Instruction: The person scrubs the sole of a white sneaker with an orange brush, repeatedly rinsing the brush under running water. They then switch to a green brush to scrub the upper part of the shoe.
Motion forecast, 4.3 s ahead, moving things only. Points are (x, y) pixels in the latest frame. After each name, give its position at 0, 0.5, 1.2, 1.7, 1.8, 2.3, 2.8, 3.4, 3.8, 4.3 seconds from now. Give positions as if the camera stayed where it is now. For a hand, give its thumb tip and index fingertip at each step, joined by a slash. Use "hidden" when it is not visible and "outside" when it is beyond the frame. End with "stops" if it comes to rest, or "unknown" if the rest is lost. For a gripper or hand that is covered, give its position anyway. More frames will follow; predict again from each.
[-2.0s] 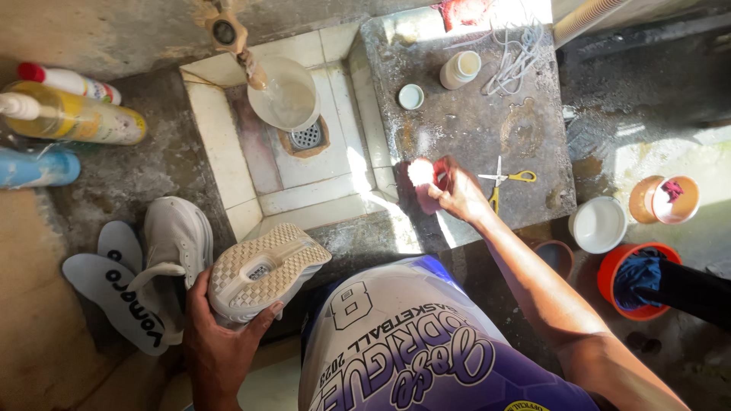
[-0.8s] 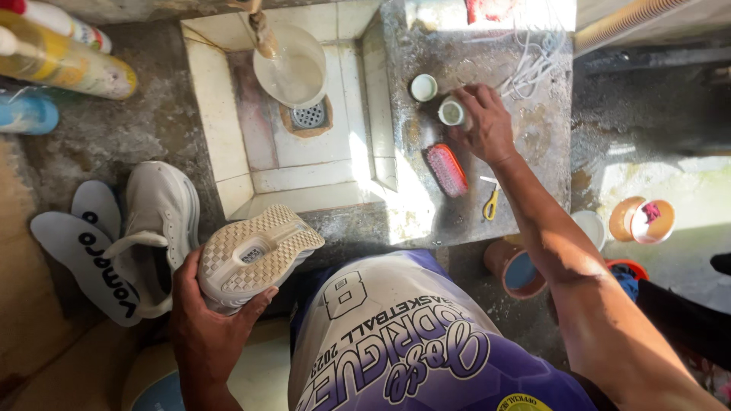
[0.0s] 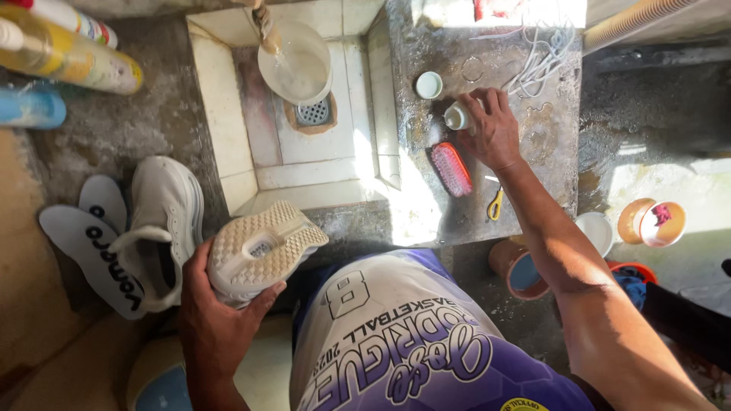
white sneaker: (263, 252) (263, 258) (271, 252) (273, 254) (272, 252) (274, 253) (274, 255) (277, 259) (276, 251) (268, 255)
small white plastic bottle: (460, 115) (467, 106) (460, 110) (458, 110) (457, 109) (457, 111) (454, 110) (458, 111) (487, 80) (478, 88)
left hand: (281, 287)/(210, 243) (287, 292)/(208, 243) (297, 292)/(221, 246) (298, 292)/(221, 246) (297, 290)/(219, 246) (299, 290)/(221, 245) (298, 290)/(221, 245) (300, 291)/(224, 240) (297, 293)/(224, 246) (292, 296)/(219, 253)
right hand: (463, 136)/(460, 96) (459, 120)/(470, 83) (460, 127)/(456, 89) (461, 130)/(454, 91) (460, 129)/(454, 94) (459, 130)/(452, 94) (456, 130)/(450, 92) (460, 130)/(453, 94) (465, 99)/(492, 69) (454, 176)/(452, 167)

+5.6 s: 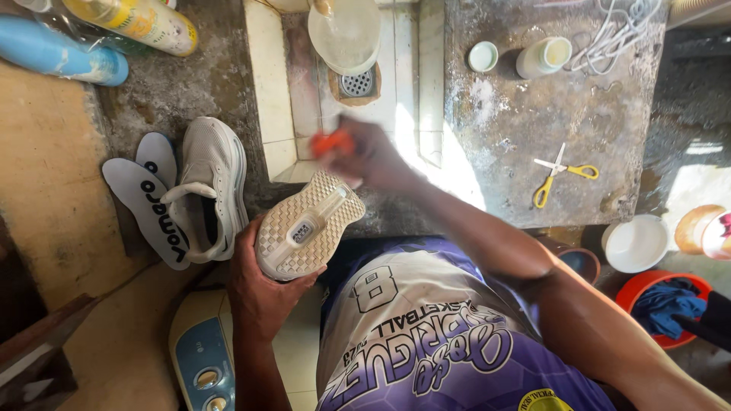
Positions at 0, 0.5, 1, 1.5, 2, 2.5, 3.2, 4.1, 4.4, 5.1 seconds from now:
white sneaker: (306, 227) (295, 252) (286, 250) (292, 243) (299, 231) (297, 240) (292, 240) (294, 232) (300, 221) (299, 226)
orange scrub brush: (332, 145) (322, 193) (292, 228) (337, 221) (360, 162) (337, 39) (305, 196) (326, 223) (310, 243) (493, 112)
left hand: (321, 270)/(259, 216) (300, 288)/(247, 237) (299, 289)/(245, 238) (300, 280)/(242, 234) (299, 283)/(249, 236) (297, 294)/(250, 235) (291, 280)/(251, 220) (296, 278)/(258, 215) (298, 274)/(257, 216) (298, 273)/(252, 215)
right hand: (329, 161)/(330, 148) (300, 215)/(299, 195) (306, 226)/(304, 206) (322, 239)/(317, 226) (358, 171)/(356, 170) outside/(341, 14) (305, 217)/(301, 197) (310, 250)/(300, 231) (318, 255)/(311, 232) (490, 119)/(498, 112)

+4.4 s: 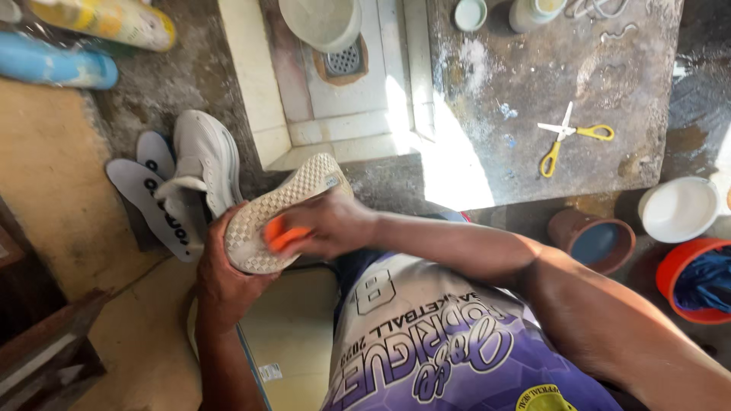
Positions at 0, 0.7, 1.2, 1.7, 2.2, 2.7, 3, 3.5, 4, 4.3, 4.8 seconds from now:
white sneaker: (281, 212) (281, 217) (283, 207) (271, 193) (286, 205) (277, 204) (290, 203) (290, 209) (291, 205) (300, 208) (291, 206)
orange scrub brush: (286, 234) (488, 82) (375, 139) (285, 208) (335, 187) (303, 198) (336, 181) (312, 201) (328, 182) (347, 169) (311, 201)
left hand: (283, 264)/(234, 209) (284, 263)/(233, 208) (288, 249)/(230, 196) (288, 241)/(229, 190) (291, 242)/(237, 192) (300, 241)/(245, 189) (300, 245)/(245, 189) (297, 250)/(255, 188) (295, 251)/(250, 187) (297, 252)/(255, 188) (298, 255)/(260, 187)
right hand: (300, 245)/(292, 222) (487, 91)/(495, 83) (364, 158)/(368, 149) (309, 224)/(305, 203) (308, 206)/(304, 194) (313, 222)/(311, 197) (318, 206)/(316, 191) (319, 218)/(317, 199) (316, 207)/(314, 191) (329, 191)/(336, 175) (323, 219)/(332, 199)

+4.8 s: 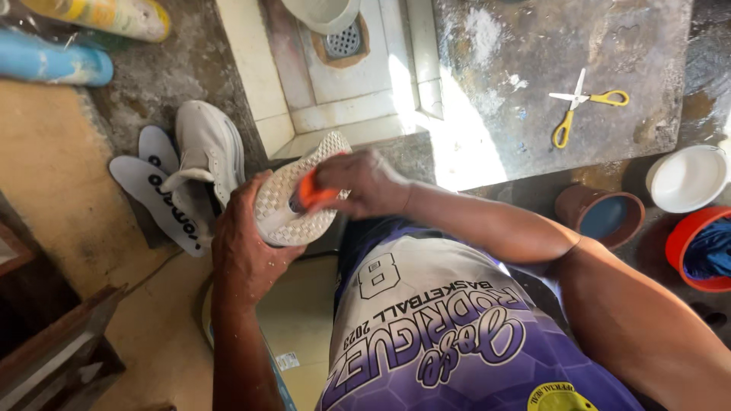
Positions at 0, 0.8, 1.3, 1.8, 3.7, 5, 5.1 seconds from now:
white sneaker: (295, 196) (299, 208) (303, 211) (309, 203) (293, 217) (301, 227) (312, 211)
orange scrub brush: (315, 191) (340, 151) (310, 176) (325, 110) hidden (277, 201) (307, 175)
left hand: (305, 247)/(262, 178) (297, 253)/(251, 192) (301, 252)/(257, 189) (308, 250)/(263, 187) (310, 257)/(252, 196) (329, 234)/(312, 192) (328, 232)/(305, 180)
right hand: (328, 209)/(337, 189) (322, 166)/(320, 159) (295, 200)/(290, 180) (324, 114)/(327, 110) unknown

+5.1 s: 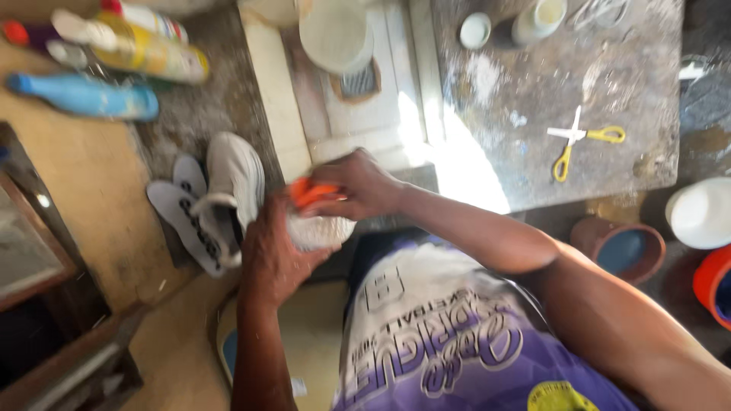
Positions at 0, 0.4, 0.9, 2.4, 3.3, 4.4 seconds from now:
white sneaker: (318, 226) (331, 219) (327, 216) (320, 205) (301, 188) (335, 194)
orange scrub brush: (313, 193) (349, 180) (312, 208) (487, 86) (311, 209) (367, 190)
left hand: (333, 246)/(311, 197) (339, 251)/(303, 183) (348, 241)/(317, 177) (327, 246)/(291, 178) (318, 233)/(280, 168) (349, 227)/(310, 161)
right hand: (308, 218)/(308, 197) (314, 214)/(318, 195) (325, 223)/(328, 200) (494, 86)/(504, 85) (319, 226)/(321, 208) (340, 208)/(342, 196)

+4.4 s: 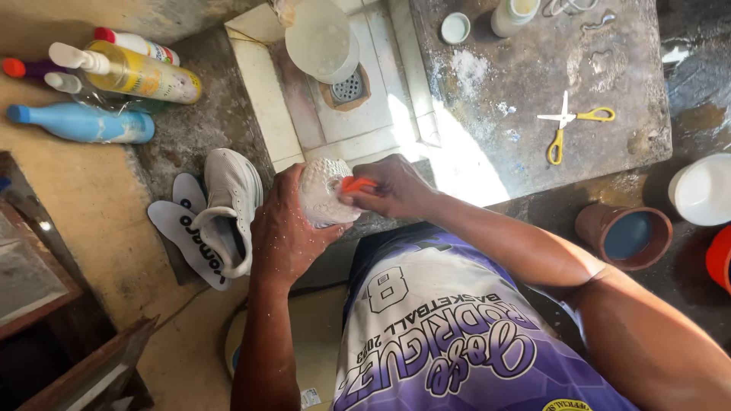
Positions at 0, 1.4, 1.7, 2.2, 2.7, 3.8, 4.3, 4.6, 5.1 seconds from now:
white sneaker: (327, 194) (335, 197) (334, 201) (330, 209) (335, 208) (346, 209) (343, 207) (342, 206) (341, 201)
orange scrub brush: (358, 187) (363, 194) (360, 200) (342, 177) (346, 177) (354, 177) (354, 173) (352, 174) (365, 185)
left hand: (344, 226)/(297, 162) (351, 232)/(314, 167) (352, 234)/(314, 170) (347, 235)/(305, 172) (358, 234)/(310, 175) (367, 237)/(321, 175) (367, 236)/(320, 175) (363, 233)/(316, 174) (356, 238)/(316, 172)
right hand: (331, 207)/(333, 196) (341, 216)/(342, 201) (341, 222)/(343, 204) (348, 214)/(353, 176) (344, 218)/(349, 191) (350, 209)/(347, 182) (354, 214)/(347, 176) (355, 212)/(349, 178) (354, 214)/(352, 199)

